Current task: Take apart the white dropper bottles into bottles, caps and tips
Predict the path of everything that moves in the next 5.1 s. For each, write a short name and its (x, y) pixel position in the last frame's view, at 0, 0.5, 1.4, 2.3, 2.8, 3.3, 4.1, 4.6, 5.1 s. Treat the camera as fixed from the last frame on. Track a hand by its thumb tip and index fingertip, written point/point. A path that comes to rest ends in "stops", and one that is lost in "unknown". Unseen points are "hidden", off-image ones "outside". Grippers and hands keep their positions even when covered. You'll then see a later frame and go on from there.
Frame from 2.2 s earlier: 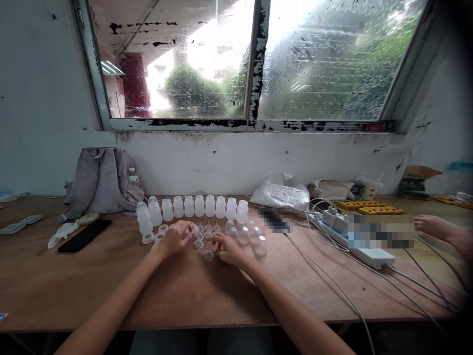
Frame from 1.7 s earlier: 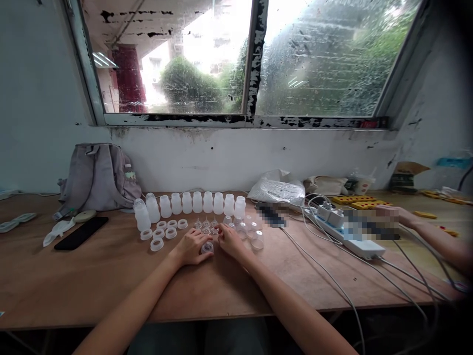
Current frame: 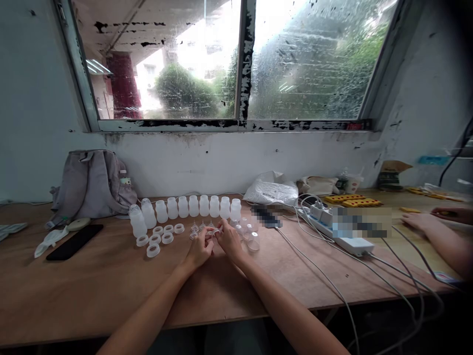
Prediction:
frosted white bottle: (161, 212) (161, 212) (161, 212) (161, 212) (203, 241) (204, 238) (196, 233) (196, 234) (198, 236)
clear silicone nipple tip: hidden (201, 257) (193, 243) (193, 243) hidden hidden hidden hidden hidden
left hand: (212, 242)/(216, 232) (207, 247)/(205, 243) (197, 242)/(195, 239) (165, 207)/(162, 207) (201, 231)/(203, 227) (207, 243)/(205, 226) (198, 239)/(198, 225) (197, 240)/(200, 227) (204, 238)/(205, 230)
right hand: (220, 233)/(218, 228) (222, 233)/(216, 224) (219, 235)/(211, 230) (211, 231)/(210, 219) (215, 229)/(217, 218) (212, 234)/(213, 223) (217, 224)/(216, 226) (219, 222)/(223, 233) (216, 224)/(209, 222)

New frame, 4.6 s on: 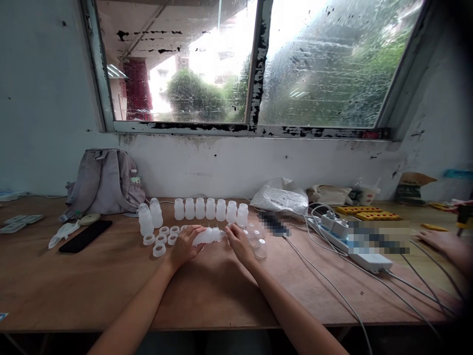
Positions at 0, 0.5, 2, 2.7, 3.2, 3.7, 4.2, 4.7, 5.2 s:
frosted white bottle: (203, 237) (206, 239) (205, 238) (205, 239) (208, 245) (210, 239) (212, 241) (211, 240) (170, 205)
white screw collar ring: (217, 235) (218, 233) (217, 231) (218, 232) (220, 237) (217, 231) (214, 228) (209, 225) (169, 195)
clear silicone nipple tip: (222, 234) (222, 230) (223, 228) (224, 229) (225, 234) (219, 228) (214, 222) hidden hidden
clear dome cap: hidden hidden (230, 226) (225, 228) (225, 235) (219, 228) (214, 223) (209, 219) (169, 190)
left hand: (204, 242)/(207, 230) (211, 241)/(212, 233) (210, 243)/(209, 228) (210, 245)/(210, 229) (212, 250)/(211, 234) (213, 244)/(211, 227) (217, 249)/(209, 226) (210, 213)/(211, 211) (172, 188)/(171, 187)
right hand: (227, 226)/(230, 238) (224, 228)/(217, 226) (240, 219)/(238, 214) (231, 224)/(228, 222) (230, 228)/(228, 229) (225, 231)/(225, 218) (219, 238)/(224, 219) (223, 234)/(226, 221) (222, 234)/(223, 224)

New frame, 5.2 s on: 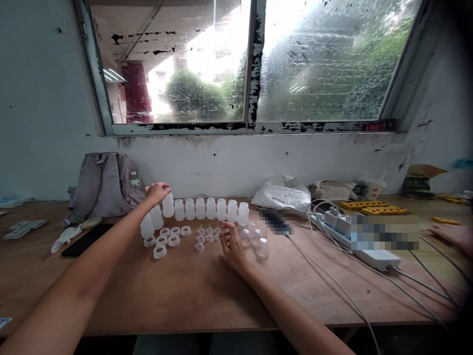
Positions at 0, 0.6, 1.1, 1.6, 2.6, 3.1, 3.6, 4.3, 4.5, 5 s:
clear silicone nipple tip: (200, 247) (200, 247) (200, 247) (200, 247) (199, 251) (208, 242) (214, 241) (215, 240) (218, 234) (220, 232)
white screw collar ring: hidden hidden hidden hidden (199, 249) (208, 244) (213, 243) (215, 241) (218, 237) (220, 235)
left hand: (171, 190)/(170, 188) (168, 198)/(167, 197) (172, 194)/(169, 187) (178, 242)/(176, 241) (206, 257)/(204, 244) (207, 235)/(209, 238) (211, 241)/(217, 238) (212, 245)/(220, 237) (210, 234)/(212, 228) (183, 209)/(182, 205)
right hand: (222, 234)/(222, 224) (221, 235)/(221, 227) (220, 237)/(218, 229) (204, 257)/(199, 253) (213, 246)/(208, 247) (215, 245)/(210, 239) (220, 242)/(219, 239) (221, 241)/(220, 235) (224, 239)/(220, 230) (225, 240)/(219, 232)

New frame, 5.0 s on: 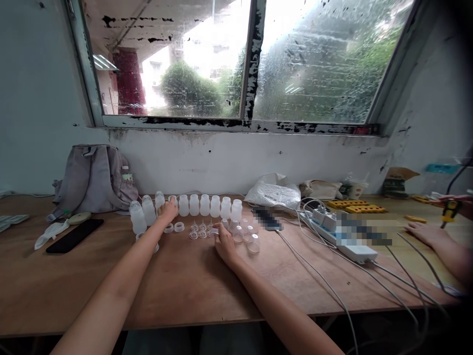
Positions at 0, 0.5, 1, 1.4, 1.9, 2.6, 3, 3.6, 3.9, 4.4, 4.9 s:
frosted white bottle: (173, 205) (191, 229) (201, 239) stops
left hand: (177, 206)/(175, 202) (194, 227)/(195, 221) (208, 240)/(203, 224) (206, 244)/(204, 229) (207, 244)/(204, 231) (207, 245)/(204, 232) (207, 244)/(205, 232) (207, 249)/(206, 233) (207, 246)/(205, 234) (205, 244)/(203, 231) (203, 247)/(204, 230)
right hand: (219, 236)/(213, 228) (219, 227)/(215, 226) (221, 223)/(226, 213) (215, 226)/(215, 224) (219, 224)/(215, 223) (220, 223)/(217, 223) (220, 224)/(218, 223) (219, 224)/(223, 232) (218, 223)/(223, 234) (213, 228)/(211, 227) (211, 230)/(210, 230)

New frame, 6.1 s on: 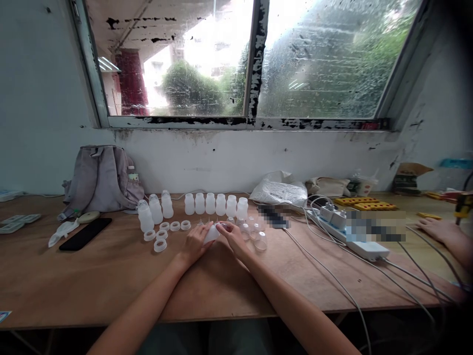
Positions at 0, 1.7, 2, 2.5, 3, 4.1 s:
frosted white bottle: (210, 236) (206, 233) (207, 235) (207, 237) (204, 247) (210, 235)
clear silicone nipple tip: hidden (218, 223) (220, 226) (221, 229) (226, 239) (210, 215)
white screw collar ring: (217, 230) (214, 227) (216, 230) (217, 232) (220, 240) (210, 221)
clear dome cap: hidden hidden (231, 220) (223, 228) (227, 239) (210, 216)
left hand: (214, 240)/(213, 223) (211, 239)/(208, 223) (213, 243)/(211, 227) (214, 245)/(213, 229) (213, 251)/(216, 236) (212, 238)/(209, 227)

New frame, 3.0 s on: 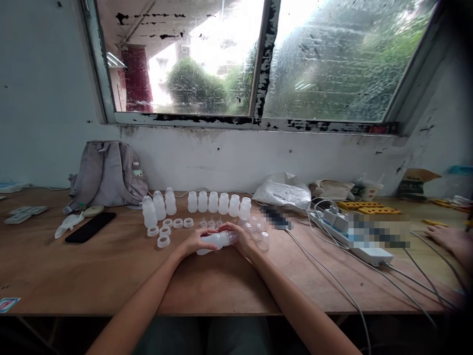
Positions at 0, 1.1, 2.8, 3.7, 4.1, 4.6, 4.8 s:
frosted white bottle: (208, 245) (213, 233) (183, 202) stops
clear silicone nipple tip: (230, 238) (214, 213) hidden (182, 189) stops
white screw collar ring: (224, 239) (214, 219) hidden (182, 193) stops
clear dome cap: (231, 238) (214, 214) hidden (181, 189) stops
white screw collar ring: (188, 223) (188, 223) (188, 223) (205, 233) (208, 238) (213, 237) (216, 235)
clear silicone nipple tip: hidden hidden (205, 230) (209, 242) (209, 240) (213, 236) (216, 233)
left hand: (217, 249)/(219, 235) (216, 236)/(213, 225) (187, 191)/(184, 184) (210, 238)/(209, 230) (214, 244)/(213, 233) (211, 230)/(213, 230) (211, 231)/(215, 231)
right hand: (229, 223)/(224, 230) (236, 218)/(224, 221) (234, 224)/(231, 223) (222, 239)/(215, 234) (223, 237)/(216, 235) (217, 237)/(217, 235) (220, 234)/(222, 234)

